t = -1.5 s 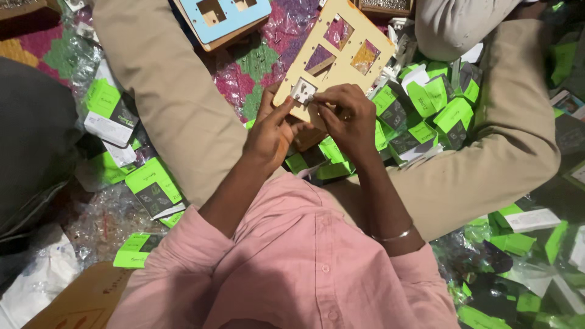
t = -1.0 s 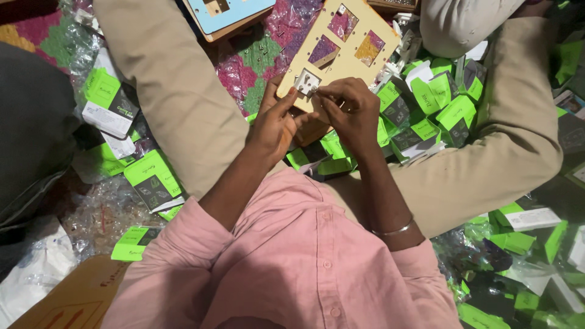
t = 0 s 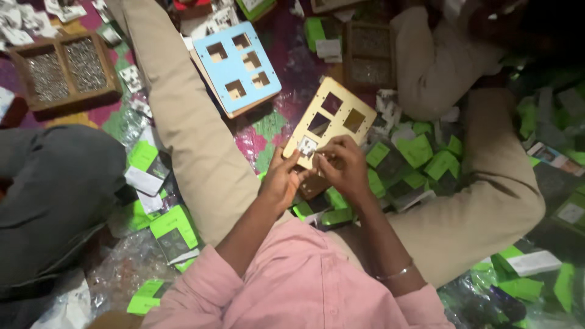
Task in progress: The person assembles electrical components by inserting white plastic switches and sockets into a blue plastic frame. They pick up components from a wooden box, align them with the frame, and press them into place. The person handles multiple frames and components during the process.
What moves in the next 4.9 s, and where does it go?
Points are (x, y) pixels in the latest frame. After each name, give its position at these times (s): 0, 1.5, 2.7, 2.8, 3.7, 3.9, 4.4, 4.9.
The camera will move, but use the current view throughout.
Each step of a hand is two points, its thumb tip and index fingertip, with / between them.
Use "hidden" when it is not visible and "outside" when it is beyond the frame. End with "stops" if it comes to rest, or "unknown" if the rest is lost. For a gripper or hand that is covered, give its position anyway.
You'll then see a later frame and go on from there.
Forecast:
blue faceplate with cream back and fitted socket: (329, 123) (319, 126) (316, 123) stops
left hand: (296, 151)/(295, 139) (288, 150)/(287, 136) (287, 147)/(285, 134) stops
right hand: (319, 158)/(320, 151) (308, 153)/(309, 147) (305, 151)/(308, 142) (305, 151)/(307, 143) (302, 155)/(307, 146) stops

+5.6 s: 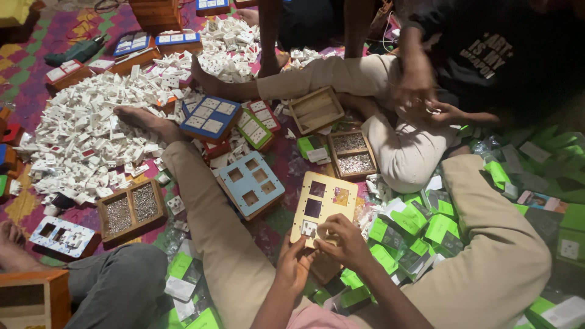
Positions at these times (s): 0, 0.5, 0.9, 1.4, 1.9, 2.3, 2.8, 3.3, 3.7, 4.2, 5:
blue faceplate with cream back and fitted socket: (324, 208) (325, 209) (325, 212) (311, 211) (307, 220) (309, 220) (320, 218) (332, 207) (332, 208) (334, 210) (326, 220)
left hand: (302, 239)/(299, 226) (303, 240)/(298, 226) (303, 242)/(298, 228) (292, 242)/(286, 230) (286, 253)/(286, 241) (287, 253)/(285, 239) (296, 246)/(292, 233) (309, 243)/(303, 228) (312, 245)/(308, 231) (317, 246)/(312, 231) (313, 246)/(306, 233)
right hand: (318, 244)/(321, 232) (318, 240)/(322, 232) (317, 241)/(321, 235) (352, 186)/(356, 185) (352, 172)/(357, 171) (352, 171)/(357, 170) (364, 184)/(366, 179) (318, 234)/(315, 227) (314, 234)/(313, 229) (319, 235)/(321, 230) (313, 239)/(321, 237)

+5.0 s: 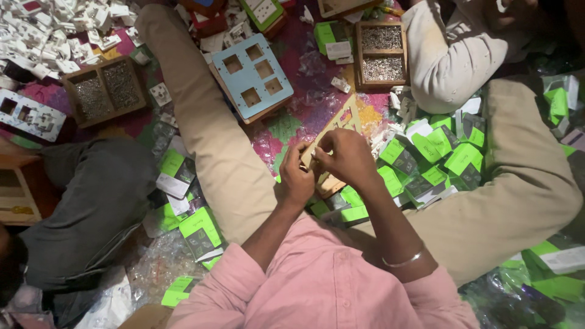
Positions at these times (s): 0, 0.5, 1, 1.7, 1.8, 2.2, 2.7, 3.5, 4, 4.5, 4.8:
blue faceplate with cream back and fitted socket: (333, 133) (330, 169) (323, 184) (317, 205) stops
left hand: (314, 157)/(308, 144) (316, 163)/(319, 147) (308, 142)/(315, 146) (311, 160)/(313, 163) (312, 161)/(315, 164) (312, 161)/(316, 167) (314, 162)/(317, 167) (316, 162)/(322, 166) stops
right hand: (316, 152)/(325, 150) (326, 149)/(330, 147) (326, 147)/(327, 141) (330, 175)/(325, 166) (331, 175)/(325, 167) (333, 176)/(323, 167) (336, 176)/(327, 168) (335, 177)/(331, 169) (336, 177)/(336, 169) (340, 178)/(333, 168) (342, 178)/(336, 166)

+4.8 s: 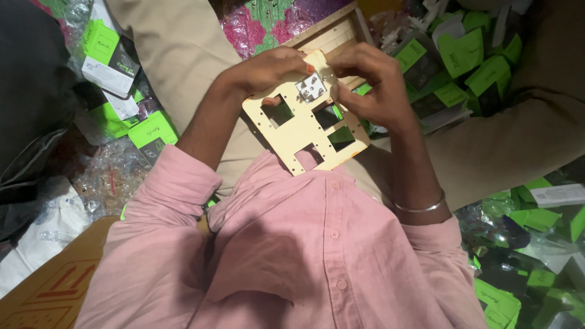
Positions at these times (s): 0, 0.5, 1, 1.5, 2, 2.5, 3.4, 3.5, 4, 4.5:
left hand: (305, 64)/(311, 73) (306, 66)/(310, 70) (307, 67)/(313, 75) (307, 67)/(311, 73) (305, 67)/(309, 75) (305, 68)/(309, 78) (309, 73)/(310, 87) stops
right hand: (337, 88)/(331, 71) (343, 88)/(333, 77) (343, 91)/(335, 79) (343, 91)/(334, 82) (338, 95)/(327, 79) (335, 95)/(330, 84) (326, 98)/(327, 86) (325, 98)/(327, 85) (327, 102)/(326, 86) (327, 106)/(325, 88)

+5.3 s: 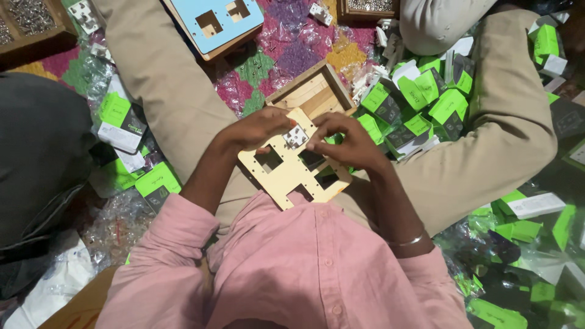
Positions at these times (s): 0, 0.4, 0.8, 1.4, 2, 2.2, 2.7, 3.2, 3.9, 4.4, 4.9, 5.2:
blue faceplate with cream back and fitted socket: (292, 164) (291, 164) (290, 165) (284, 165) (283, 166) (282, 165) (299, 125) (323, 92) (326, 91) (332, 84) (314, 65) (290, 59)
left hand: (293, 122)/(293, 135) (291, 123)/(293, 134) (289, 124)/(289, 135) (283, 122)/(286, 134) (279, 123)/(278, 135) (277, 121)/(279, 132) (266, 96)/(275, 101) (280, 101)/(286, 98) (287, 103)/(293, 99) (297, 128)/(312, 112) (288, 103)/(282, 75) (270, 93)/(260, 73)
right hand: (311, 149)/(313, 138) (305, 150)/(302, 130) (303, 148)/(302, 131) (299, 148)/(297, 129) (297, 149)/(294, 128) (294, 149)/(294, 124) (317, 118)/(332, 97) (305, 130)/(309, 110) (305, 129)/(313, 113) (390, 88)/(366, 88) (357, 103)/(348, 92) (334, 109)/(330, 99)

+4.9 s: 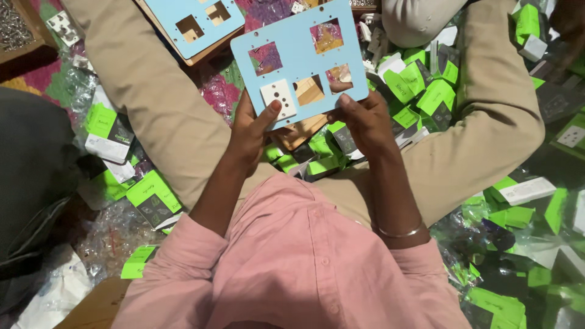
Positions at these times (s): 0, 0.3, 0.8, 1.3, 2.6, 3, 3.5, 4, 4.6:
blue faceplate with cream back and fitted socket: (300, 64) (276, 60) (240, 47) (244, 52) (260, 57) (238, 53) (247, 62) (254, 60) (298, 69)
white plastic switch module: hidden hidden hidden hidden hidden hidden hidden (352, 48) (287, 73)
left hand: (276, 104)/(269, 76) (258, 95)/(247, 75) (213, 76)/(211, 64) (216, 76)/(218, 68) (248, 88)/(234, 64) (228, 84)/(213, 65) (235, 98)/(224, 82) (241, 93)/(230, 79) (293, 113)/(278, 84)
right hand: (346, 99)/(336, 89) (323, 107)/(319, 97) (297, 141)/(298, 124) (294, 154)/(295, 133) (291, 150)/(296, 135) (312, 106)/(320, 103) (354, 32)/(362, 23) (340, 62)/(364, 46) (279, 82)/(299, 82)

